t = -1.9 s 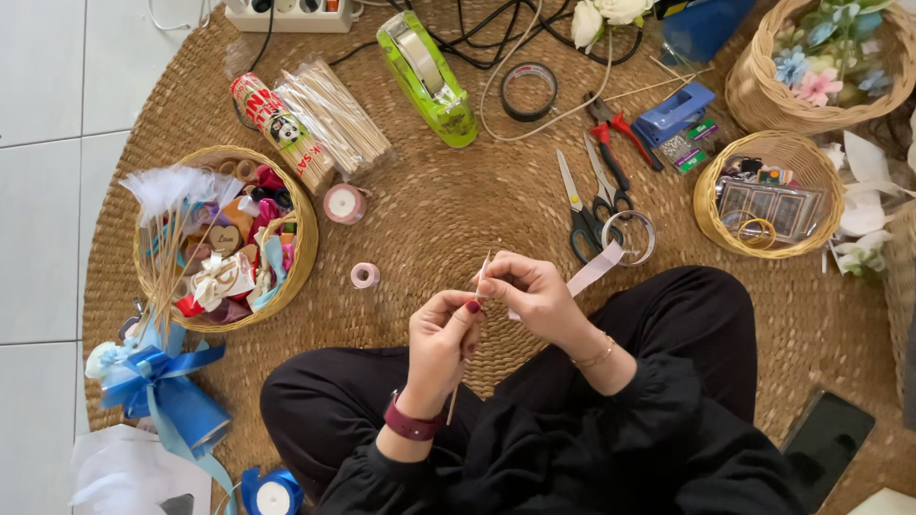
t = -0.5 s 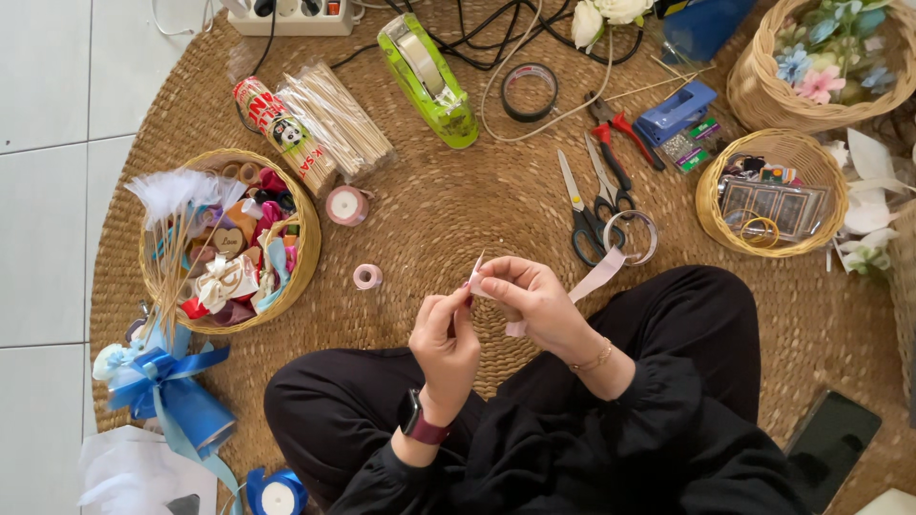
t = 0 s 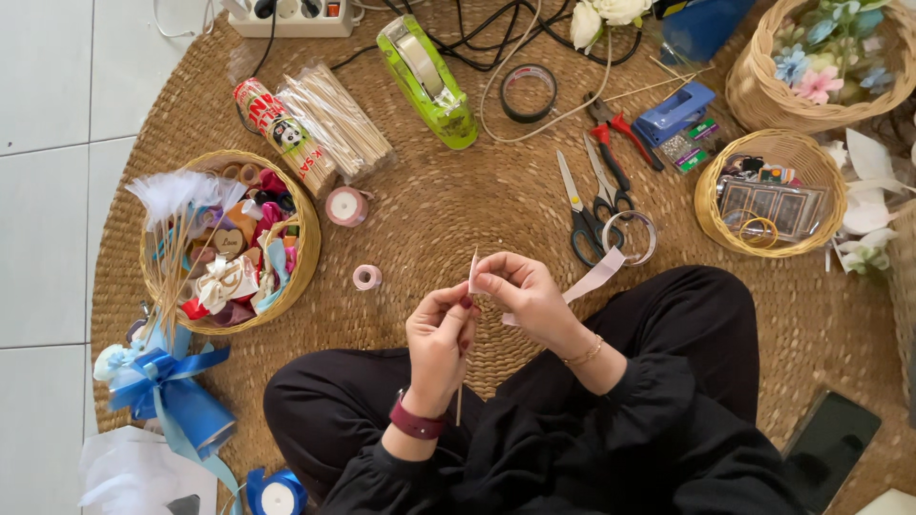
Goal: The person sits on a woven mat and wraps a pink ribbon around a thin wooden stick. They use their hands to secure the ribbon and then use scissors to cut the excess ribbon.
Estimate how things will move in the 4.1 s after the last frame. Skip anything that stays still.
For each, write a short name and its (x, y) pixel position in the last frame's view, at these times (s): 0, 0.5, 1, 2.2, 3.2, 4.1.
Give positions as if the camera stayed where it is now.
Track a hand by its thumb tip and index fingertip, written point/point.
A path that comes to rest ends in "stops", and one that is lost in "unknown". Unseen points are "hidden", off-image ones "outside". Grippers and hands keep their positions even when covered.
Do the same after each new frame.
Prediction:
pink ribbon strip: (572, 292) (577, 291) (574, 289) (595, 281) (500, 322) (504, 314)
left hand: (464, 298)/(468, 289) (471, 299)/(473, 290) (465, 297)/(471, 293) (486, 299)/(491, 286) (481, 299)/(482, 294) (480, 290)/(481, 289)

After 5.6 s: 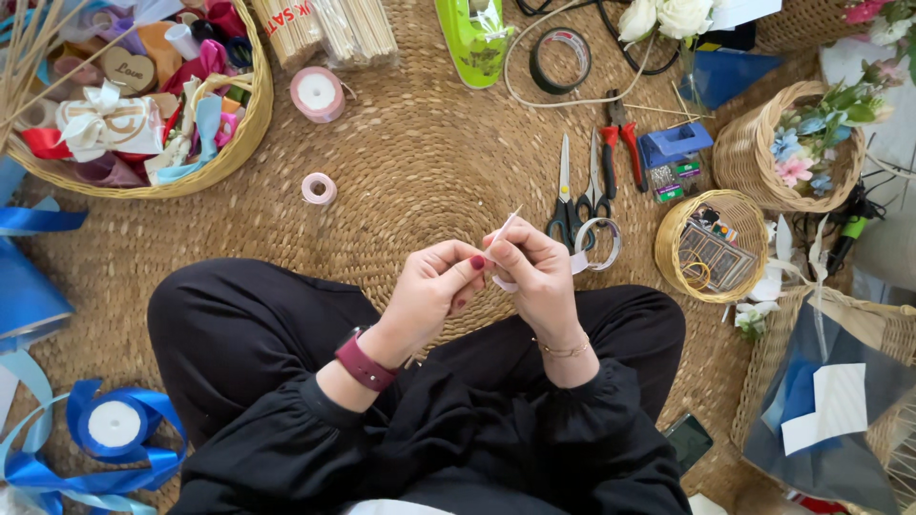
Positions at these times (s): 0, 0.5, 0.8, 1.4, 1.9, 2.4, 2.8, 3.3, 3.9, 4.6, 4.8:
left hand: (480, 257)/(490, 261) (477, 257)/(483, 251) (471, 252)/(478, 249) (475, 252)/(480, 252) (485, 260)/(476, 238) (477, 255)/(480, 256) (481, 256)/(481, 251) (479, 262)/(485, 266) (479, 264)/(484, 255) (474, 259)/(479, 253) (467, 255)/(473, 247)

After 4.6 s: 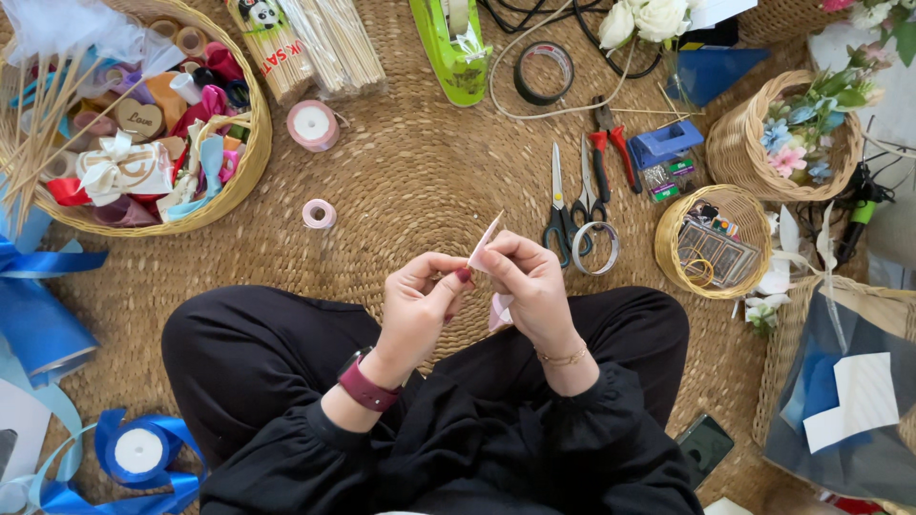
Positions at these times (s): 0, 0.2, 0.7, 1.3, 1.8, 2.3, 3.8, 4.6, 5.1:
thin wooden stick: (454, 292) (449, 290) (448, 290) (456, 299) (452, 295) (452, 301) (453, 291) (389, 263) (421, 267)
pink ribbon strip: (498, 305) (494, 305) (488, 310) (497, 310) (493, 308) (502, 310) (498, 304) (469, 248) (475, 254)
left hand: (463, 273)/(468, 266) (457, 269)/(463, 261) (460, 264)/(463, 257) (470, 268)/(473, 267) (466, 274)/(470, 268) (467, 272)/(471, 270) (461, 271)/(472, 265) (389, 239)/(389, 234) (434, 248)/(444, 245)
right hand: (484, 255)/(481, 259) (479, 254)/(480, 249) (480, 254)/(480, 245) (482, 254)/(473, 249) (475, 255)/(477, 253) (478, 257)/(472, 254) (484, 253)/(473, 256) (500, 256)/(494, 257) (505, 269)/(513, 210)

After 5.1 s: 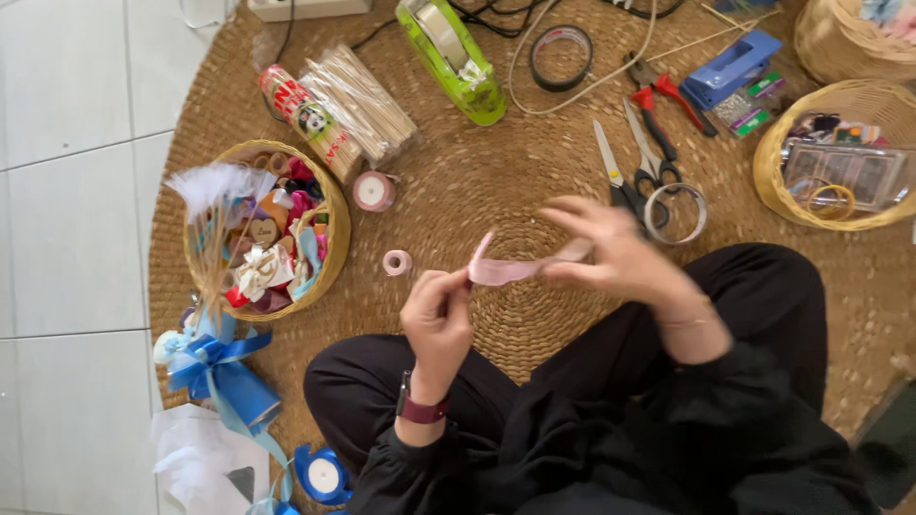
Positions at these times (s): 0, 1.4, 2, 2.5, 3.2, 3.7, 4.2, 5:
thin wooden stick: (458, 298) (499, 317) (493, 305) (498, 316) (494, 313) (502, 321) (493, 307) (489, 304)
left hand: (467, 277)/(472, 273) (496, 286)/(499, 282) (496, 289)/(499, 284) (496, 289)/(498, 287) (493, 288)/(494, 285) (497, 293)/(501, 291) (494, 289)/(498, 285) (489, 284)/(493, 284)
right hand: (544, 275)/(539, 216) (502, 271)/(500, 262) (504, 267)/(501, 265) stops

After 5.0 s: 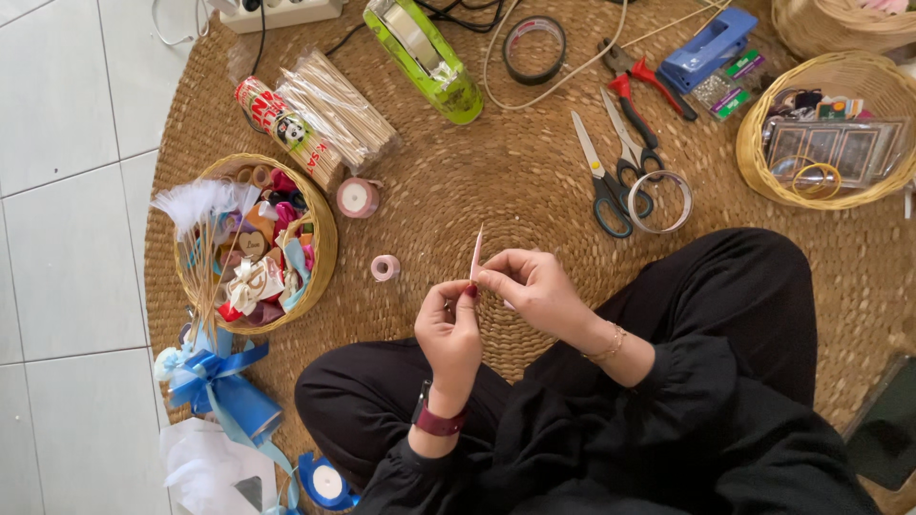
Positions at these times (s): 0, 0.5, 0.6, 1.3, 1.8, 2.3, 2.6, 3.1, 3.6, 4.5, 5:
left hand: (467, 286)/(472, 286) (470, 291)/(475, 290) (470, 291)/(474, 292) (472, 291)/(475, 289) (475, 293)/(477, 293) (489, 295)/(476, 277) (477, 296)/(477, 289) stops

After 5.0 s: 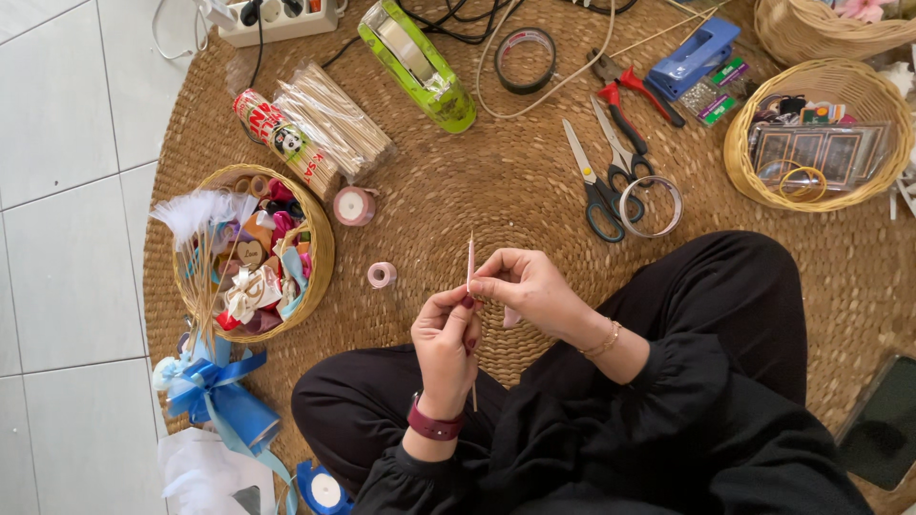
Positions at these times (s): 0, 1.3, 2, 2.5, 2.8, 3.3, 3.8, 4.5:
thin wooden stick: (471, 320) (466, 309) (468, 332) (465, 314) (463, 313) (454, 311) (459, 310) (462, 313)
right hand: (468, 284)/(473, 278) (470, 282)/(469, 280) (470, 287)/(471, 295) (469, 282)/(466, 279) (471, 277)/(472, 275) (479, 265)/(469, 284) (469, 284)/(469, 279) (463, 288)/(463, 281)

